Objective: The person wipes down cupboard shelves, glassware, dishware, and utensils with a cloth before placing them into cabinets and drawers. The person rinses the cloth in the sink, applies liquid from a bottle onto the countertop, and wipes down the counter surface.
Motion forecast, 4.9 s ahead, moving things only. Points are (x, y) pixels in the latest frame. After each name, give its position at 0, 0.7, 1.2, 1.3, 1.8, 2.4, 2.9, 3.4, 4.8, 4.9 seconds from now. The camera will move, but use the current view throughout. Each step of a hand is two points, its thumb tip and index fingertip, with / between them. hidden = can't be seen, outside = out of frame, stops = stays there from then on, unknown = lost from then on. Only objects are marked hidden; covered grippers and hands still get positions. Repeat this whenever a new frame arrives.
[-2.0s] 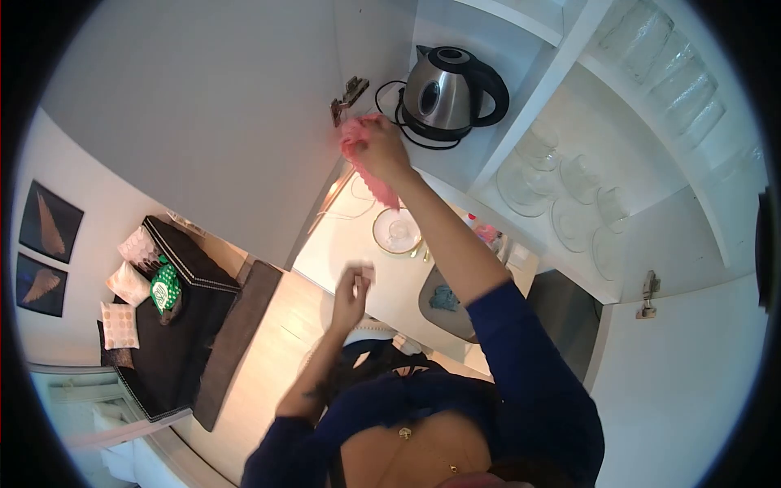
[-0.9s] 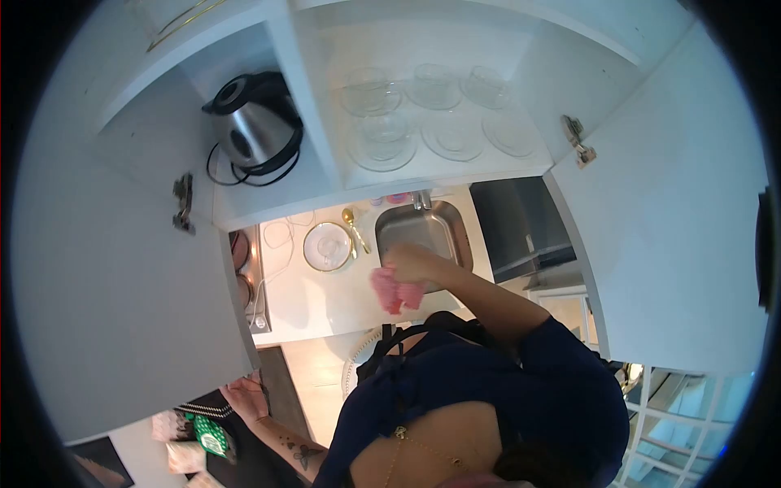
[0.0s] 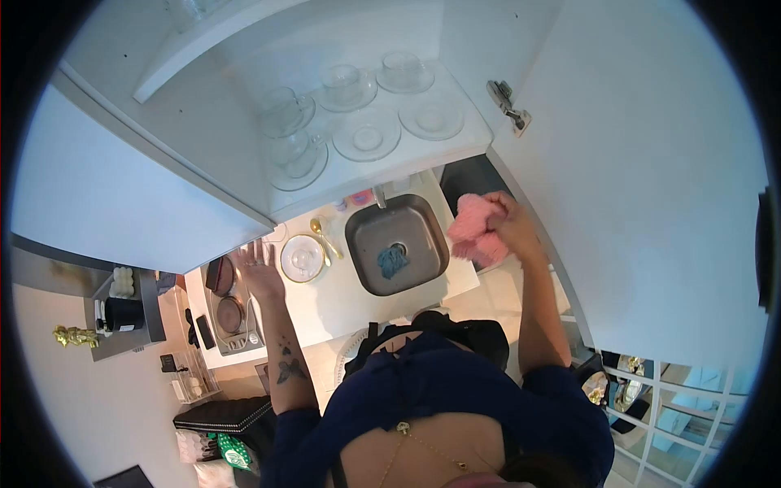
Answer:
pink cloth: (476, 229) (445, 73) (451, 74) (455, 73) (456, 114) (400, 225) (381, 199) (369, 217) (372, 279) (363, 290)
clear glass saucer: (431, 116) (434, 121) (451, 136) (461, 172) (508, 242) (464, 156) (439, 113) stops
clear glass saucer: (366, 133) (366, 133) (366, 133) (366, 133) (366, 133) (366, 133) (366, 133) (371, 134) (417, 150) (390, 146)
left hand: (242, 249)/(244, 239) (446, 50)/(424, 26) (462, 53)/(446, 38) (461, 57)/(449, 48) (469, 91)/(460, 83) (406, 206)/(409, 184) (382, 178)/(369, 152) (361, 203)/(344, 179) (382, 257)/(384, 240) (367, 272)/(367, 257)
right hand: (486, 219)/(485, 203) (463, 123)/(468, 123) (471, 150)/(475, 146) (486, 182)/(489, 173) (529, 252)/(530, 246) (492, 167)/(493, 162) (460, 122)/(464, 124) (395, 143)/(407, 138) (454, 166)/(454, 146) (421, 154)/(424, 136)

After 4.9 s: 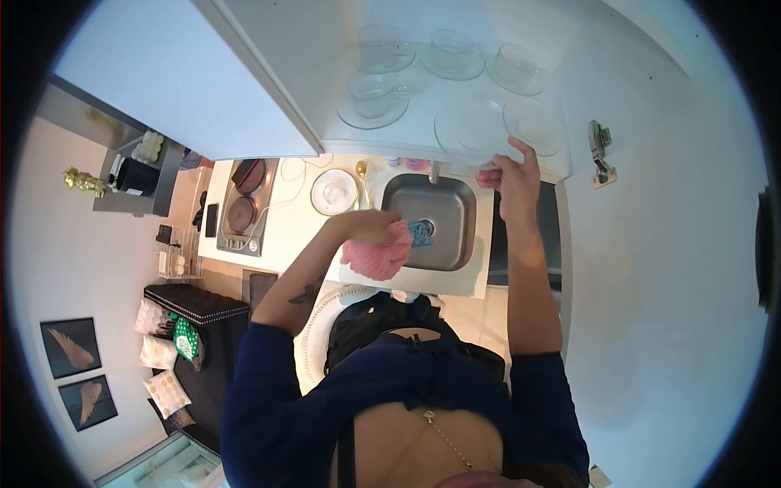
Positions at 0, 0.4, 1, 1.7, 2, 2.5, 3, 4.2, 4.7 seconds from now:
pink cloth: (378, 254) (332, 287) (333, 268) (304, 114) (359, 113) (308, 261) (309, 343) (309, 345) (311, 334)
clear glass saucer: (472, 132) (458, 112) stops
clear glass saucer: (372, 105) (372, 105) (372, 105) (388, 150) (426, 202) (393, 153) (379, 107) (369, 107) (369, 107)
clear glass teacup: (371, 91) (371, 91) (371, 91) (391, 127) (434, 180) (397, 127) (378, 91) (370, 94) (365, 94)
left hand: (391, 239)/(398, 225) (334, 271)/(332, 255) (328, 255)/(325, 243) (297, 111)/(299, 89) (359, 82)/(356, 75) (314, 239)/(314, 230) (310, 330)/(306, 328) (307, 331)/(304, 329) (309, 314)/(308, 315)
right hand: (499, 155)/(510, 139) (472, 128)/(488, 120) (394, 126)/(411, 115) (413, 158)/(419, 140) (459, 207)/(462, 184) (423, 159)/(429, 139) (388, 123)/(402, 110) (363, 113)/(370, 85) (358, 106)/(364, 84)

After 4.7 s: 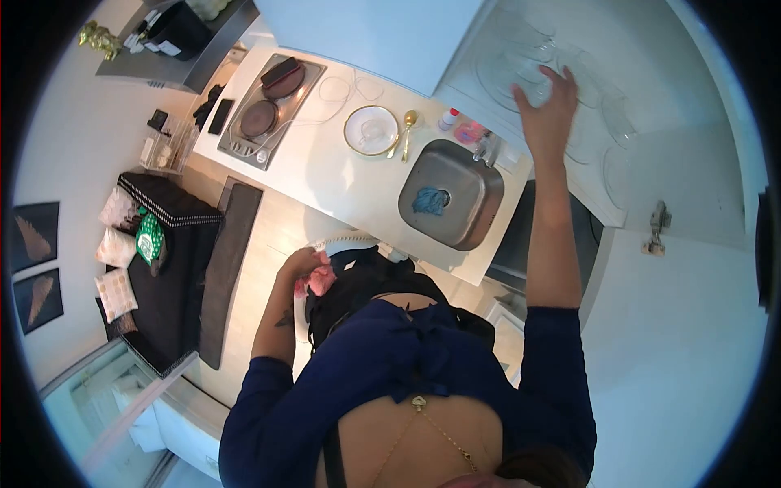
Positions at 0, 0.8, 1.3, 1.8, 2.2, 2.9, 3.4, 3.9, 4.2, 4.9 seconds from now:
pink cloth: (317, 278) (403, 217) (425, 242) (431, 217) (476, 259) (516, 295) (518, 288) (507, 278) (487, 273) (434, 219)
clear glass teacup: (372, 131) (370, 129) (367, 122) (374, 124) (546, 191) (589, 117) (590, 123) (593, 125) (597, 133) (597, 133)
left hand: (323, 255)/(318, 256) (362, 146)/(351, 141) (363, 127)/(362, 136) (370, 140)/(370, 150) (542, 185)/(510, 172) (595, 145)/(598, 131) (601, 151)/(599, 144) (607, 153)/(604, 148) (562, 247)/(555, 234) (412, 136)/(398, 128)
right hand: (521, 83)/(541, 69) (405, 216)/(401, 210) (428, 239)/(427, 231) (436, 218)/(436, 208) (481, 258)/(483, 244) (520, 297)/(526, 282) (522, 290)/(528, 275) (512, 280)/(517, 263) (495, 274)/(497, 259) (439, 204)/(441, 203)

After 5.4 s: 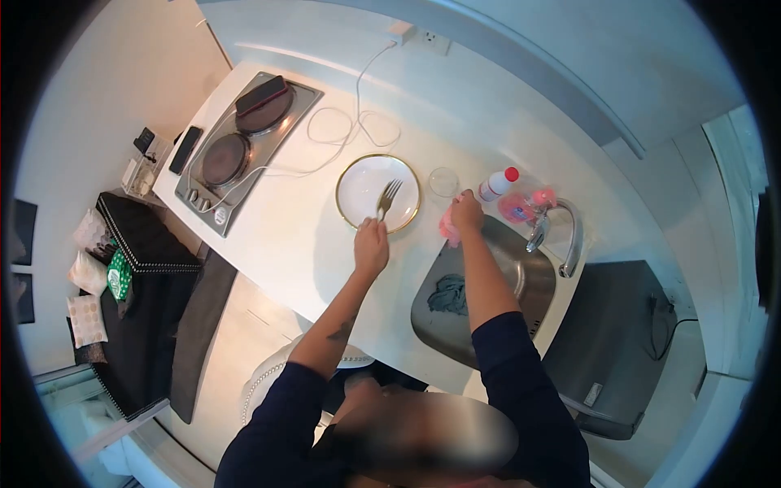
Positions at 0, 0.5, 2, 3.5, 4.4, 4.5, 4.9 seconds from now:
pink cloth: (449, 227) (472, 272) hidden outside outside outside outside
clear glass teacup: (443, 183) (487, 219) hidden hidden hidden hidden hidden
gold fork and spoon: (383, 209) (338, 297) hidden (614, 468) (305, 341) (315, 330) (369, 378)
left hand: (383, 220)/(381, 227) (343, 306)/(346, 323) unknown
right hand: (455, 197)/(462, 190) (511, 230)/(503, 236) unknown

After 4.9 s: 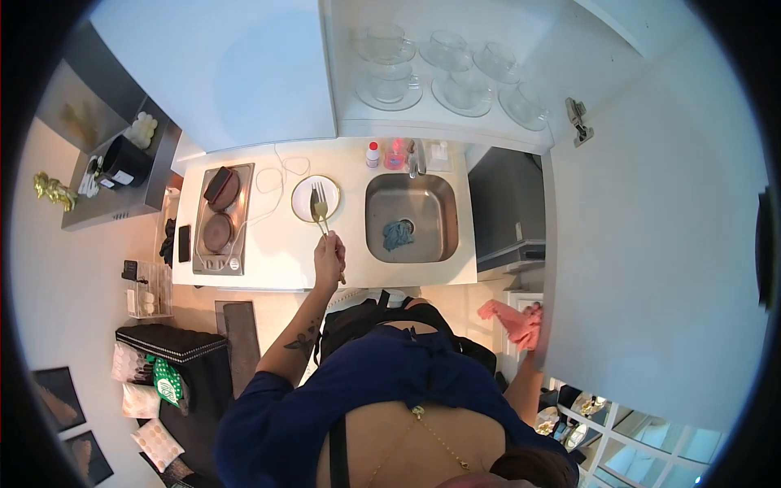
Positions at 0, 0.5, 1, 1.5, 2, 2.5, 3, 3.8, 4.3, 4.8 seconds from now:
pink cloth: (516, 322) (503, 322) (382, 213) outside outside (357, 26) (358, 33) (429, 142) (386, 108) (357, 37)
white cabinet door: (659, 256) (659, 255) (666, 219) stops
gold fork and spoon: (323, 221) (354, 234) (342, 205) (243, 217) (241, 302) (299, 223) (322, 207) (315, 217) (327, 232) (366, 171)
left hand: (331, 228)/(339, 241) (366, 240)/(370, 254) (379, 224)/(366, 209) (285, 222)/(277, 214) (270, 294)/(267, 296) (329, 234)/(320, 245) (348, 218)/(344, 226) (328, 228)/(338, 234) (335, 239)/(342, 252) (371, 187)/(376, 192)
right hand: (548, 313)/(539, 307) (501, 313)/(495, 306) (399, 206)/(389, 192) outside outside (362, 13)/(346, 18) (359, 28)/(333, 44) (440, 128)/(421, 115) (403, 101)/(408, 85) (355, 24)/(335, 36)

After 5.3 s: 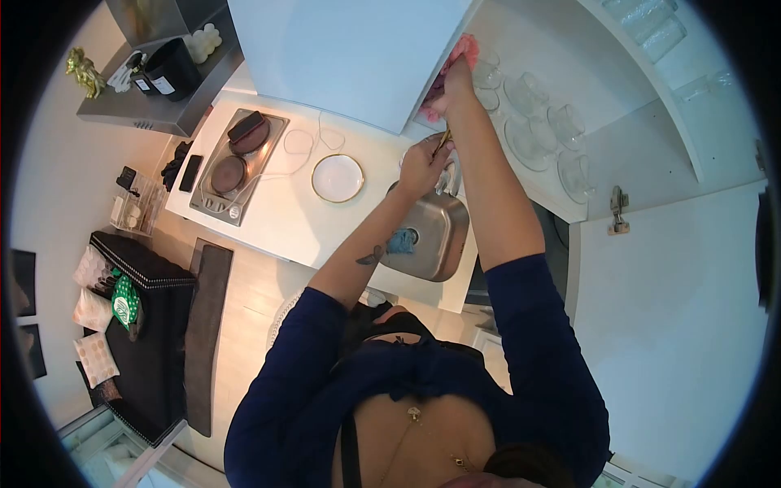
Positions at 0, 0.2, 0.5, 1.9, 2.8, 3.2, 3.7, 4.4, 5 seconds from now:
pink cloth: (451, 67) (437, 93) (518, 180) (436, 92) (408, 141) (408, 154) (526, 377) (480, 343) (439, 244)
white cabinet door: (671, 335) (671, 335) (671, 335) (671, 335) (671, 335) (671, 335) (671, 335) (623, 326) (623, 138)
gold fork and spoon: (444, 138) (439, 152) (457, 136) (280, 260) (279, 256) (274, 262) (316, 224) (360, 215) (275, 241)
left hand: (450, 140)/(452, 136) (448, 149)/(447, 144) (452, 156)/(453, 151) (287, 271)/(294, 275) (286, 269)/(292, 269) (281, 272)/(287, 272) (315, 241)/(319, 243) (355, 235)/(359, 243) (279, 261)/(289, 265)
right hand: (454, 46)/(425, 47) (456, 73)/(433, 72) (552, 203)/(542, 179) (461, 66)/(439, 65) (422, 107)/(430, 87) (417, 123)/(425, 98) (520, 375)/(513, 364) (481, 320)/(476, 309) (465, 209)/(450, 199)

